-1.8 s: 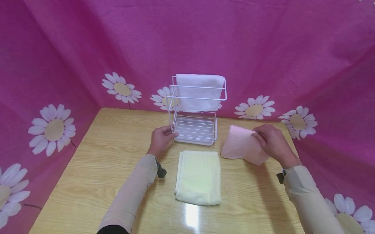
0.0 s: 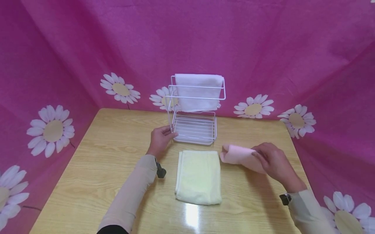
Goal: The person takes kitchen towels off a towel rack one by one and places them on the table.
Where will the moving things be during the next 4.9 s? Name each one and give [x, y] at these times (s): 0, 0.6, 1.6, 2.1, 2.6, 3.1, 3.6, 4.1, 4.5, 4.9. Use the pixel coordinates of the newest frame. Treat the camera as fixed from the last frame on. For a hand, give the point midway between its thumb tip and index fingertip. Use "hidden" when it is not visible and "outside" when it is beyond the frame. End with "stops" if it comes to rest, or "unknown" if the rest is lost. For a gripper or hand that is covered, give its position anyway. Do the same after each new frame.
pink towel: [241, 157] [240, 161] [241, 167] [243, 171] stops
right hand: [252, 151] [251, 161] [248, 182] [243, 189] [241, 191] [241, 189] [241, 167] [238, 140] [235, 124] [232, 109]

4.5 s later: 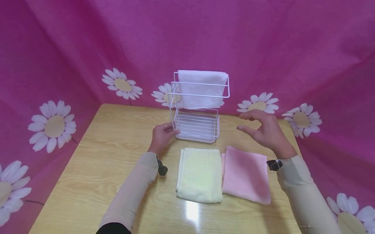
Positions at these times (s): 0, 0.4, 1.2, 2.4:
right hand: [239, 123] [236, 108] [217, 87] [202, 80]

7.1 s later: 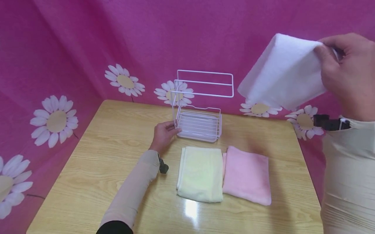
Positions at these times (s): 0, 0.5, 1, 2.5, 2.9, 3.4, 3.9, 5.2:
white towel: [288, 72] [299, 93] [305, 115] [297, 145] [296, 148] [294, 151] [292, 156] [288, 170]
right hand: [315, 46] [325, 72] [327, 97] [311, 134] [310, 139] [310, 145] [308, 155] [297, 188]

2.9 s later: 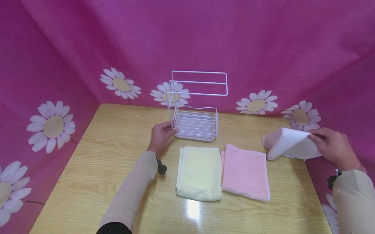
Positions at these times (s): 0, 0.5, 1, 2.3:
white towel: [292, 144] [291, 147] [289, 151] [285, 165]
right hand: [306, 134] [305, 140] [304, 150] [294, 183]

